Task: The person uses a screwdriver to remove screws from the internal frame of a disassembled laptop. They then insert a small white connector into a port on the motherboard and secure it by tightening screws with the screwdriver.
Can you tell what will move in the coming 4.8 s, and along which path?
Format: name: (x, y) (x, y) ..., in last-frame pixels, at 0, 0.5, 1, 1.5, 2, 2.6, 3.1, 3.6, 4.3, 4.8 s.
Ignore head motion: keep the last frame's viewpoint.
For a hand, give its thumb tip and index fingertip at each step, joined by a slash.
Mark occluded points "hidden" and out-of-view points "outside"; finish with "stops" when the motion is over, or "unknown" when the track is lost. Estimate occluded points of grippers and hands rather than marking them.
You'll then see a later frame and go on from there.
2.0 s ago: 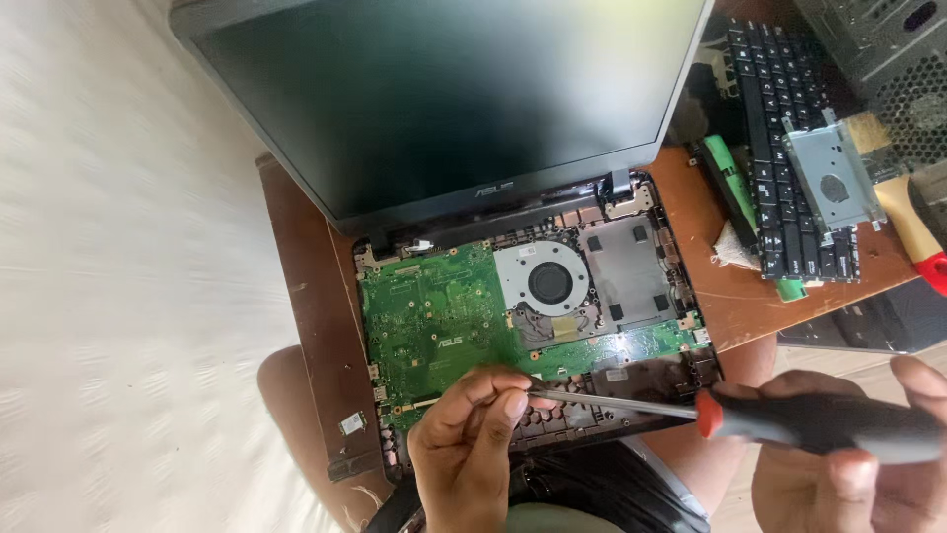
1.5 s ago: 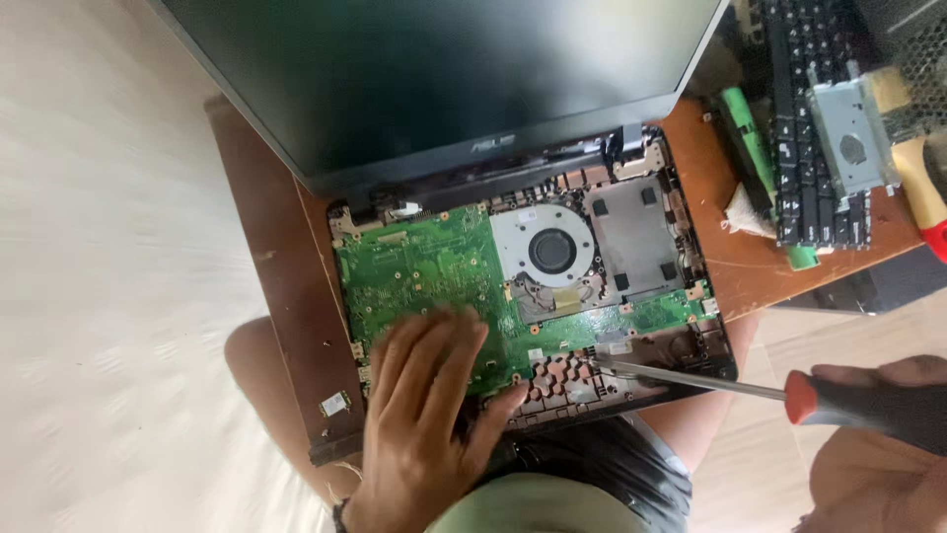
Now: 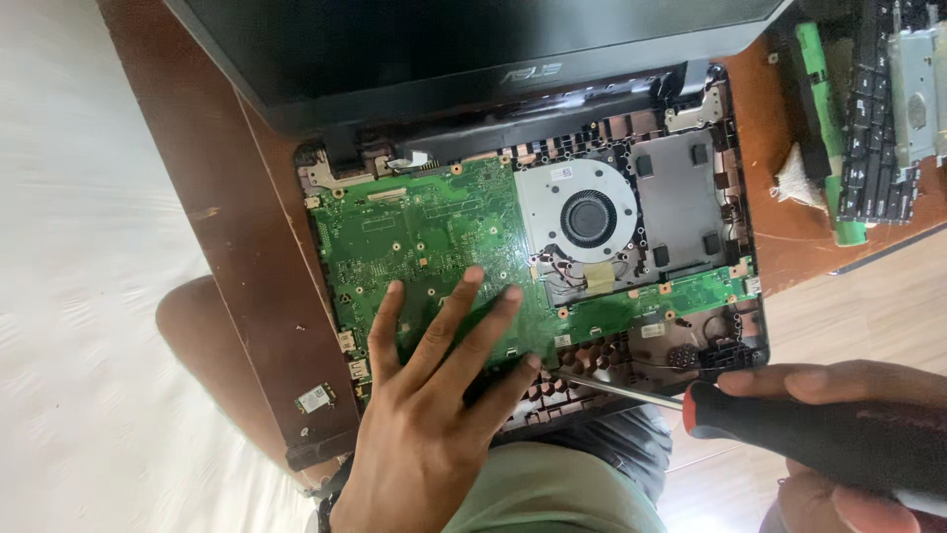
black and red screwdriver: (755, 419) (753, 428) (750, 447) (749, 507) outside outside outside outside outside outside
left hand: (521, 371)/(534, 368) (526, 383)/(531, 368) (520, 392)/(525, 379) (520, 397)/(527, 376) (508, 396)/(528, 385) (506, 391)/(526, 379) outside/(634, 457) outside/(672, 503) outside/(665, 469) outside/(701, 513)
right hand: (879, 452)/(804, 394) (818, 398)/(698, 403) (842, 494)/(742, 392) outside/(714, 410) outside outside outside/(769, 522) outside outside outside

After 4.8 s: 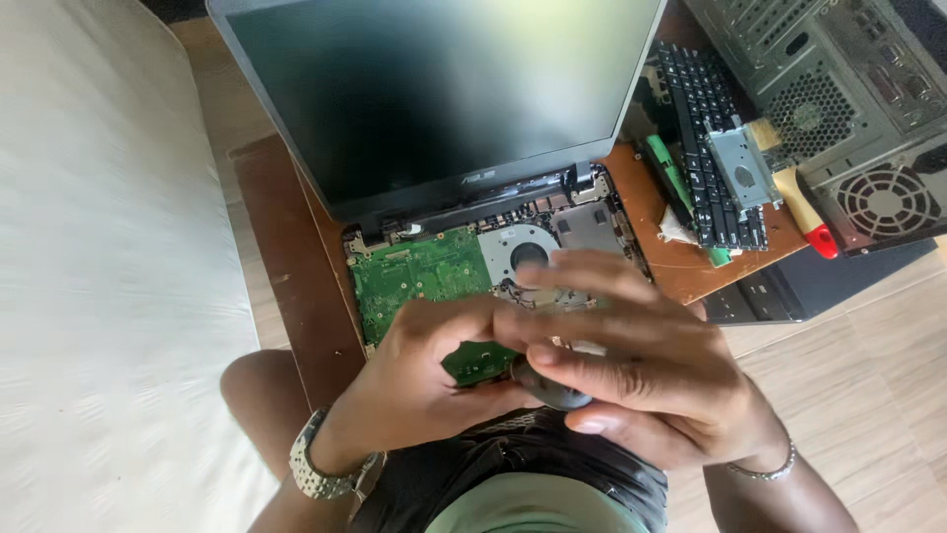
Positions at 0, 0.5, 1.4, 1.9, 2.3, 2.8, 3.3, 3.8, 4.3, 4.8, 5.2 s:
black and red screwdriver: (547, 381) (551, 374) (530, 371) (549, 371) (536, 359) (540, 364) (542, 361) (550, 383) (561, 347) (659, 397) (657, 370)
left hand: (546, 394)/(541, 347) (548, 407)/(527, 378) (542, 391)/(533, 335) (545, 401)/(540, 340) (542, 381)/(521, 322) (541, 388)/(547, 353) (534, 385)/(538, 348) (544, 385)/(551, 366) (542, 388)/(548, 328) (514, 434)/(504, 324) (533, 411)/(510, 326)
right hand: (576, 425)/(545, 351) (561, 441)/(532, 411) (567, 432)/(518, 340) (548, 458)/(528, 369) (510, 417)/(534, 343) (542, 423)/(515, 395) (544, 416)/(525, 373) (514, 429)/(530, 360) (532, 392)/(542, 346) (619, 413)/(606, 363) (641, 379)/(617, 346)

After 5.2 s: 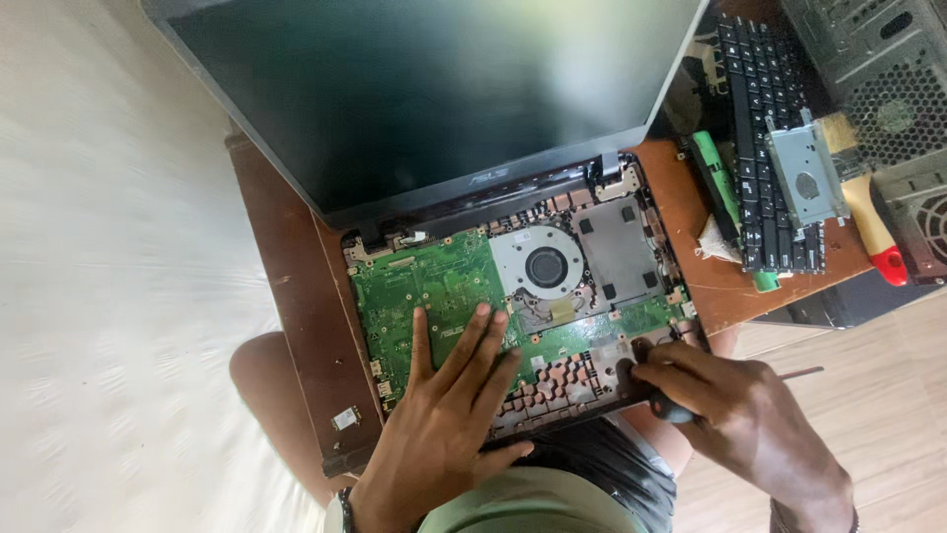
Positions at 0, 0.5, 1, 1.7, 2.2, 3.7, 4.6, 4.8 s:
black and red screwdriver: (681, 403) (688, 394) (681, 385) (698, 405) (687, 412) (691, 427) (808, 461) (783, 455)
small Wi-Fi card with white label: (345, 419) (345, 419) (338, 420) (328, 421) hidden hidden (641, 425) (638, 422)
left hand: (540, 443)/(520, 351) (540, 439)/(528, 384) (461, 430)/(431, 394) (305, 435)/(306, 434) (305, 420)/(309, 442) (323, 402)/(318, 412) (660, 436)/(663, 432) (666, 439)/(669, 428)
right hand: (662, 408)/(638, 372) (654, 395)/(645, 356) (657, 400)/(646, 350) (655, 421)/(657, 347) (642, 417)/(643, 357) (644, 420)/(648, 370) (691, 434)/(716, 421) (672, 434)/(705, 412)

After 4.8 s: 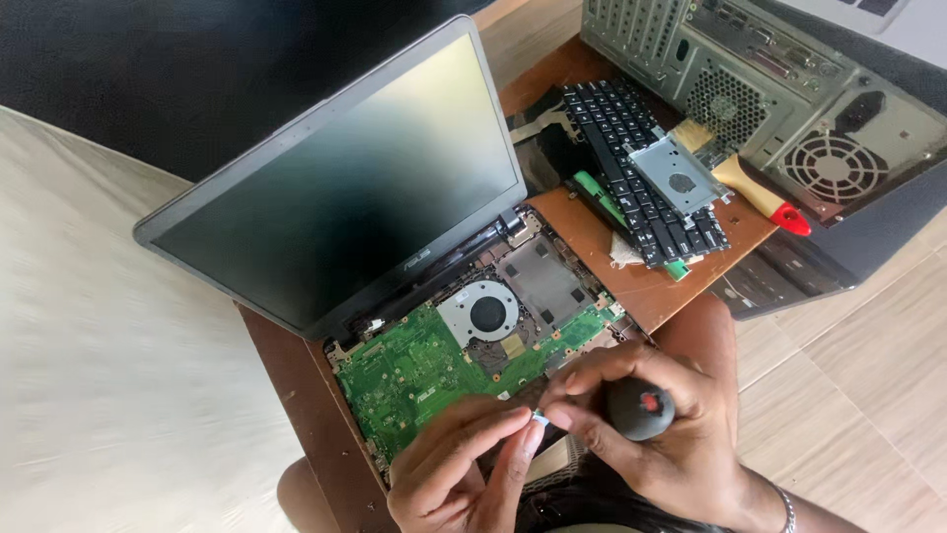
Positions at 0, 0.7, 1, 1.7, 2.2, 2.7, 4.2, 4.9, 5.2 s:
black and red screwdriver: (638, 409) (619, 410) (621, 402) (612, 421) (635, 429) (628, 418) (620, 427) (623, 401) (635, 467)
left hand: (539, 422)/(530, 410) (513, 427)/(517, 412) (543, 439)/(523, 384) (555, 460)/(546, 417) (550, 428)/(527, 398) (519, 422)/(509, 417) (501, 412)/(522, 404) (562, 428)/(535, 404) (558, 418)/(525, 395)
right hand: (552, 418)/(568, 392) (537, 424)/(545, 387) (542, 405)/(548, 390) (541, 468)/(544, 419) (541, 434)/(564, 414) (547, 427)/(567, 411) (541, 418)/(565, 413) (550, 403)/(559, 391) (559, 424)/(563, 427)

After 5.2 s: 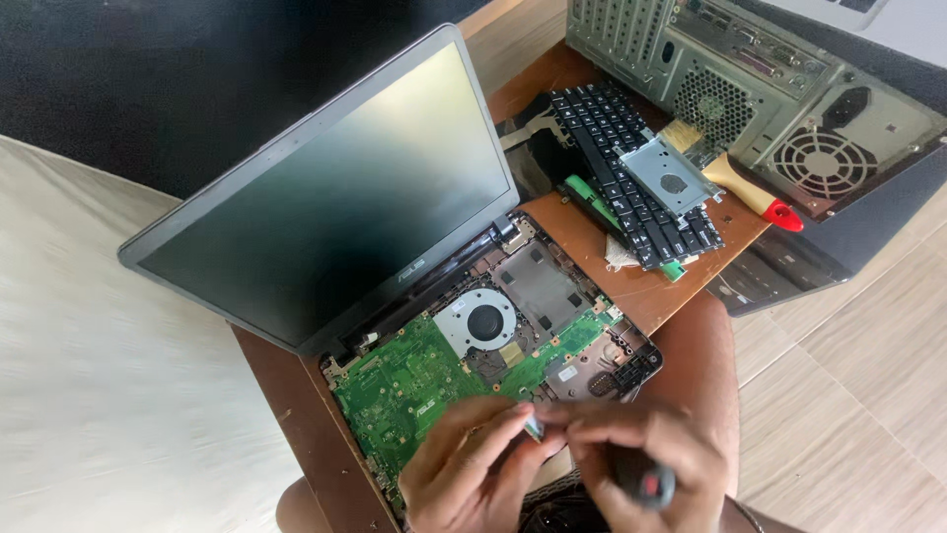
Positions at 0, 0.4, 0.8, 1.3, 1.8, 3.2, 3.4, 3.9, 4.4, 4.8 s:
black and red screwdriver: (642, 477) (630, 521) (655, 482) (658, 447) (661, 510) (688, 430) (689, 431) (669, 438) (651, 426) (628, 426)
small Wi-Fi card with white label: (534, 428) (544, 469) (523, 452) (554, 461) (590, 502) (615, 417) (615, 418) (591, 427) (571, 405) (565, 394)
left hand: (561, 428)/(526, 407) (552, 461)/(549, 445) (537, 474)/(526, 432) (570, 482)/(559, 445) (596, 509)/(582, 483) (556, 446)/(547, 443) (556, 444)/(547, 443) (575, 456)/(550, 448) (574, 413)/(559, 402) (558, 413)/(561, 401)
right hand: (563, 435)/(567, 439) (592, 507)/(550, 459) (563, 453)/(580, 435) (578, 459)/(584, 438) (600, 516)/(600, 510) (631, 430)/(636, 419) (630, 430)/(635, 421) (610, 435)/(614, 426) (595, 422)/(595, 408) (585, 420)/(578, 402)

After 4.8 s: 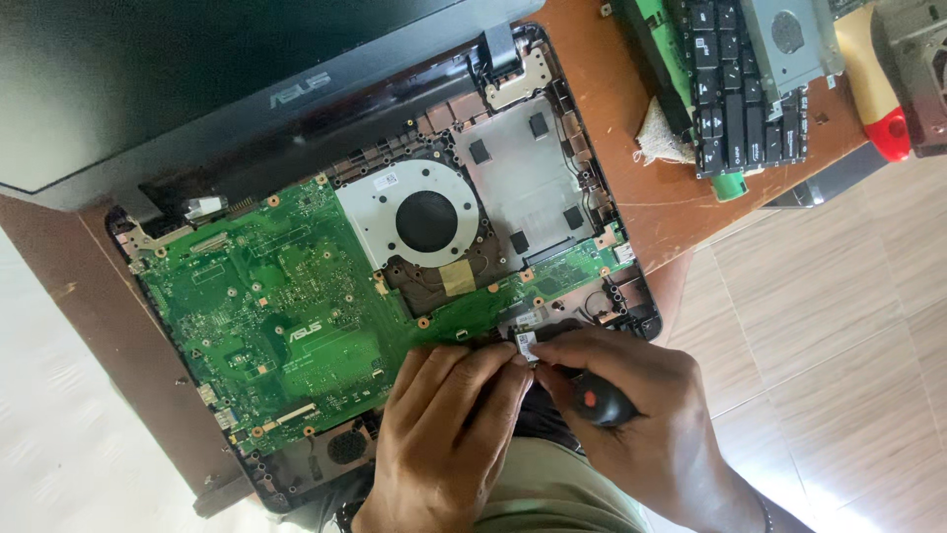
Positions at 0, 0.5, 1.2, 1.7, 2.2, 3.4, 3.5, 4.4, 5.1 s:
black and red screwdriver: (601, 400) (584, 402) (588, 404) (587, 397) (589, 389) (594, 373) (593, 371) (710, 378) (664, 376)
small Wi-Fi card with white label: (527, 345) (524, 336) stops
left hand: (519, 390)/(523, 362) (516, 381)/(516, 358) (512, 380)/(514, 358) (512, 381)/(512, 358) (518, 361)/(487, 309) (514, 345)/(505, 318) (513, 347)/(508, 321) outside (206, 466)/(194, 473)
right hand: (541, 376)/(539, 352) (587, 389)/(537, 353) (568, 370)/(533, 356) (594, 386)/(537, 351) (548, 355)/(543, 348) (546, 345)/(546, 332) (550, 348)/(548, 335) (738, 313)/(707, 329) (629, 338)/(608, 376)

